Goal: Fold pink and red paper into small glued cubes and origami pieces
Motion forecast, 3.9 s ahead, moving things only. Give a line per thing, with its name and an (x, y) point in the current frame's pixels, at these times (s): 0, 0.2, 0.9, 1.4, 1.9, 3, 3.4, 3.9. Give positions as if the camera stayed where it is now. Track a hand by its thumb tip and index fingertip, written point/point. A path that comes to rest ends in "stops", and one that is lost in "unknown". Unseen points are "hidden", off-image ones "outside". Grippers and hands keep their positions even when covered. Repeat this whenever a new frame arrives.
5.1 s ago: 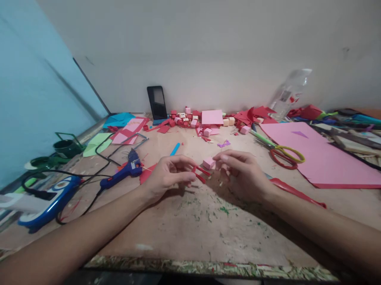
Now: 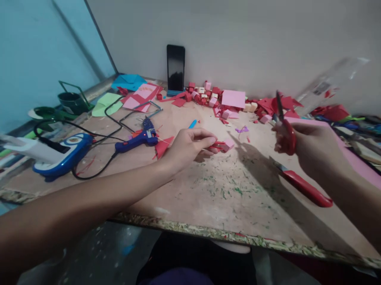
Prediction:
scissors with red and yellow handles: (285, 129) (280, 141) stops
small red paper strip: (217, 146) (219, 144) (222, 147) (223, 154) (230, 155) (227, 153) stops
left hand: (218, 139)/(217, 142) (219, 139)/(216, 142) (228, 151)/(219, 144) (231, 154)/(217, 154) (228, 157)/(219, 158) (226, 159)/(229, 162) (225, 154)/(225, 155) (226, 156)/(227, 154)
right hand: (274, 127)/(274, 139) (279, 138)/(285, 142) (251, 135)/(249, 139) (223, 159)/(218, 156) (226, 151)/(223, 150) (227, 153)/(225, 154) stops

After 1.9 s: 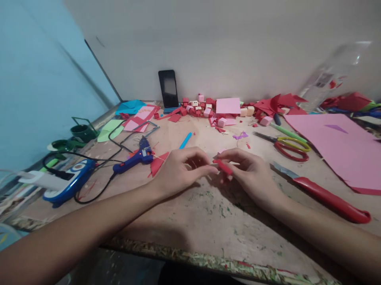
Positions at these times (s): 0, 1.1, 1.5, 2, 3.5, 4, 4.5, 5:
small red paper strip: (223, 166) (219, 165) (218, 165) (217, 164) (218, 163) (219, 160) (215, 162) (218, 162)
left hand: (219, 170)/(211, 171) (218, 172)/(222, 175) (217, 166)/(217, 167) (218, 168)/(220, 166) (215, 158)/(210, 159) (216, 161)/(213, 162) (216, 161)/(214, 161) (220, 167)/(219, 161)
right hand: (217, 163)/(216, 161) (219, 164)/(218, 166) (219, 165)/(215, 166) (218, 167)/(218, 167) (218, 170)/(212, 167) (221, 165)/(221, 167) (216, 167)/(213, 171) (217, 165)/(221, 168)

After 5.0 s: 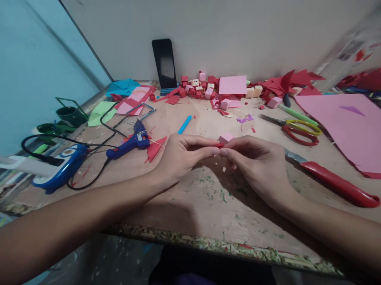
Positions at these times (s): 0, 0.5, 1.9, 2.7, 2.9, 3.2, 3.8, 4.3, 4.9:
small red paper strip: (220, 146) (222, 149) (217, 143) (217, 147) (217, 150) (218, 150) (223, 177) (224, 178) (230, 181)
left hand: (222, 152)/(221, 145) (224, 155)/(224, 152) (213, 143)/(215, 143) (209, 143)/(211, 141) (217, 154)/(217, 151) (218, 155)/(215, 152) (216, 157)/(216, 156) (224, 181)/(223, 180) (232, 182)/(230, 180)
right hand: (219, 150)/(223, 154) (219, 152)/(220, 157) (220, 144)/(220, 141) (219, 147)/(223, 148) (218, 149)/(222, 151) (218, 149)/(221, 151) (221, 146)/(222, 144) stops

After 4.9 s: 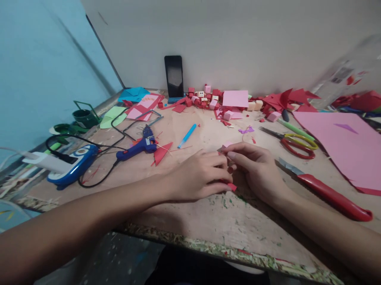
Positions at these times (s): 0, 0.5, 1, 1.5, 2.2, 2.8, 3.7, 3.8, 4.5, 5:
small red paper strip: (232, 187) (229, 159) (230, 164) (232, 163) (230, 193) (232, 203) (227, 163) (224, 159) (222, 156) (222, 164)
left hand: (233, 188)/(231, 187) (228, 162)/(227, 163) (230, 170)/(229, 170) (228, 166)/(230, 165) (228, 171)/(228, 172) (226, 203)/(246, 200) (222, 165)/(227, 164) (220, 163)/(224, 161) (223, 161)/(224, 158) (223, 157)/(217, 161)
right hand: (225, 154)/(225, 152) (226, 155)/(222, 149) (224, 155)/(223, 159) (227, 151)/(221, 165) (219, 152)/(219, 170) (220, 148)/(217, 159) (224, 162)/(224, 152) (223, 163)/(223, 153) (223, 161)/(219, 159) (225, 164)/(222, 167)

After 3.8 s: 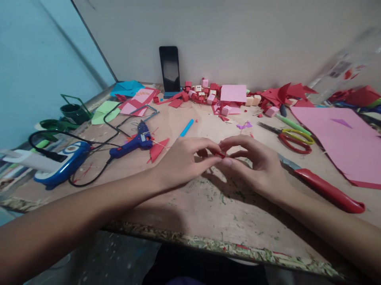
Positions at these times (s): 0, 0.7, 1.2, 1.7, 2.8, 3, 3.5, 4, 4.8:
small red paper strip: (223, 155) (220, 151) (220, 160) (217, 150) (220, 150) (221, 150) (219, 144) (217, 134) (213, 137)
blue hot glue gun: (135, 142) (135, 142) (135, 142) (135, 142) (136, 141) (132, 134) (138, 83) (163, 114) (174, 128)
left hand: (218, 159)/(222, 156) (221, 157)/(222, 153) (221, 153)/(215, 157) (213, 137)/(207, 145) (139, 152)/(135, 146) (135, 145)/(134, 139) (157, 112)/(138, 128) (170, 127)/(166, 139) (183, 141)/(176, 147)
right hand: (221, 159)/(221, 149) (222, 157)/(218, 155) (223, 160)/(220, 163) (221, 153)/(216, 160) (222, 153)/(220, 162) (222, 154)/(221, 163) (222, 152)/(214, 154) (218, 156)/(210, 144) (217, 163)/(205, 145)

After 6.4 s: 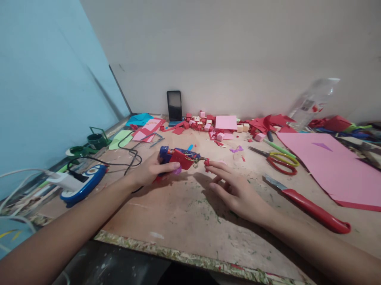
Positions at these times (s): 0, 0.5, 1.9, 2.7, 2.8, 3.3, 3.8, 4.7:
small red paper strip: (207, 162) (207, 162) (237, 152) (227, 152) (227, 155) (218, 164) stops
blue hot glue gun: (177, 157) (178, 157) (149, 146) (147, 149) stops
pink paper cube: (222, 166) (222, 166) (222, 166) (206, 152) (205, 154) (207, 158) (209, 161) (210, 164)
left hand: (184, 165)/(175, 172) (184, 165)/(175, 171) (151, 152)/(148, 144) (214, 151)/(213, 151) (207, 149)/(206, 148) (209, 162)/(206, 154) (211, 166)/(209, 156) (211, 163)/(211, 155)
right hand: (212, 184)/(201, 169) (212, 184)/(201, 170) (236, 158)/(231, 155) (228, 162)/(226, 160) (226, 164)/(222, 163) (219, 173)/(214, 174) (219, 174)/(215, 176) (219, 172)/(216, 166)

